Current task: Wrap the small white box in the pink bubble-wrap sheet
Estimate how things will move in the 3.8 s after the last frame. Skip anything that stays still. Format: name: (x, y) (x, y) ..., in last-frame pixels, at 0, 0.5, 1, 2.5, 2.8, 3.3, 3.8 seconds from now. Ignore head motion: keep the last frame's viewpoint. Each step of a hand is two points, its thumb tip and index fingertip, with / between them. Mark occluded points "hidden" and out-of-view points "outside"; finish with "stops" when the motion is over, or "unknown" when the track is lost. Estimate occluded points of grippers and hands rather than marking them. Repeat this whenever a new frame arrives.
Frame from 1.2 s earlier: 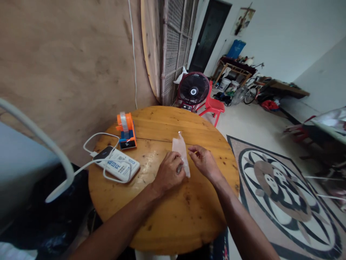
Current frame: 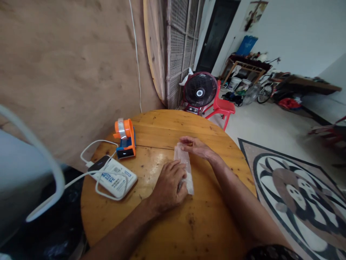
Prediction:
right hand: (182, 148)/(181, 140) (180, 140)/(181, 142) (181, 139)/(183, 141) (180, 153)/(179, 143) (183, 147)/(183, 142) (184, 145)/(184, 145) (188, 158)/(186, 158)

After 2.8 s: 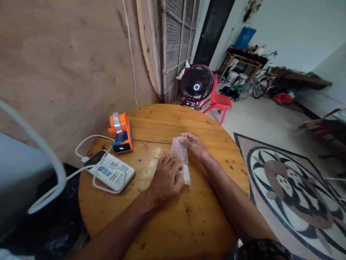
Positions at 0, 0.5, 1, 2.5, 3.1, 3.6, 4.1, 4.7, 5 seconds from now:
pink bubble-wrap sheet: (181, 157) (182, 157) (182, 164) (184, 177) (181, 178) (181, 176) (181, 177) (180, 174) (180, 174)
left hand: (180, 175)/(183, 172) (180, 175)/(183, 172) (179, 173)/(178, 170) (178, 173)/(182, 170) (176, 186)/(183, 170) (178, 182)/(184, 171) (178, 182)/(183, 171) (178, 171)/(178, 167) (179, 171)/(177, 173)
right hand: (180, 141)/(180, 136) (181, 138)/(181, 139) (185, 151)/(183, 151) (191, 178)/(185, 171) (189, 181)/(182, 173) (186, 192)/(178, 181) (187, 194)/(177, 186) (181, 191)/(181, 165) (181, 179)/(179, 162)

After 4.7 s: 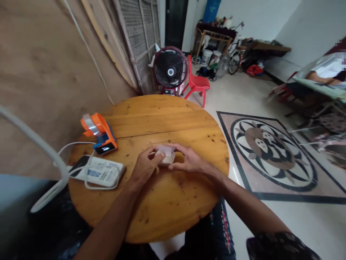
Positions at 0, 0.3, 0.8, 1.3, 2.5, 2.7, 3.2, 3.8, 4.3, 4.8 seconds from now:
left hand: (163, 154)/(164, 151) (164, 153)/(164, 156) (165, 153)/(166, 149) (165, 155)/(167, 146) (170, 160)/(171, 149) (170, 159)/(172, 150) (167, 156)/(170, 150) (164, 154)/(167, 148) (163, 154)/(166, 147) (160, 151)/(163, 146)
right hand: (168, 168)/(163, 148) (166, 159)/(163, 146) (166, 156)/(164, 148) (167, 158)/(165, 139) (169, 149)/(168, 150) (169, 150)/(167, 153) (167, 153)/(165, 156) (167, 154)/(163, 154) (169, 155)/(162, 153) (173, 157)/(170, 138)

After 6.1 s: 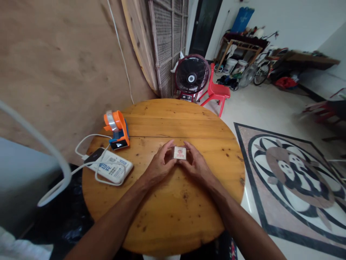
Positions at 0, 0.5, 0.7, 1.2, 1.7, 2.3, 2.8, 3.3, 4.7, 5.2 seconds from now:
left hand: (177, 159)/(174, 140) (177, 160)/(175, 142) (177, 160)/(176, 143) (176, 160)/(176, 144) (179, 164)/(174, 140) (177, 162)/(176, 141) (176, 162)/(176, 141) (160, 148)/(159, 139) (164, 148)/(164, 145) (165, 149)/(165, 146)
right hand: (181, 160)/(184, 141) (180, 162)/(180, 144) (180, 161)/(179, 147) (181, 162)/(179, 148) (181, 165)/(186, 139) (179, 163)/(182, 143) (180, 163)/(181, 143) (206, 144)/(207, 137) (196, 145)/(194, 143) (245, 187)/(248, 176)

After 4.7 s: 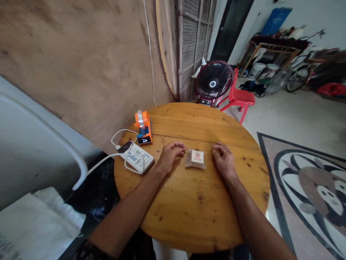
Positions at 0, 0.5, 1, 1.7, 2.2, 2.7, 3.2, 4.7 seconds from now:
left hand: (184, 149)/(184, 146) (185, 150)/(185, 147) (185, 150)/(185, 148) (184, 152)/(184, 148) (184, 153)/(184, 149) (184, 153)/(184, 150) (185, 154)/(185, 152) (192, 164)/(193, 152)
right hand: (215, 150)/(213, 148) (270, 200)/(275, 189) outside outside outside outside outside (194, 170)/(200, 152)

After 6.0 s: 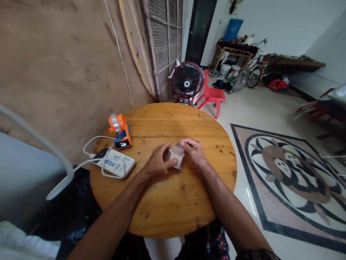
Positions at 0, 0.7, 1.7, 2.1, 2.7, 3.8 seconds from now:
pink bubble-wrap sheet: (176, 157) (178, 157) (172, 151) (173, 152) (177, 149) (176, 150)
left hand: (176, 161)/(171, 144) (172, 155)/(174, 143) (166, 146)/(171, 142) (168, 148)/(172, 140) (167, 146)/(168, 137) (173, 152)/(168, 136)
right hand: (180, 143)/(179, 145) (190, 138)/(190, 138) (186, 138)/(187, 136) (172, 150)/(175, 143) (187, 139)/(188, 143) (186, 140)/(186, 135)

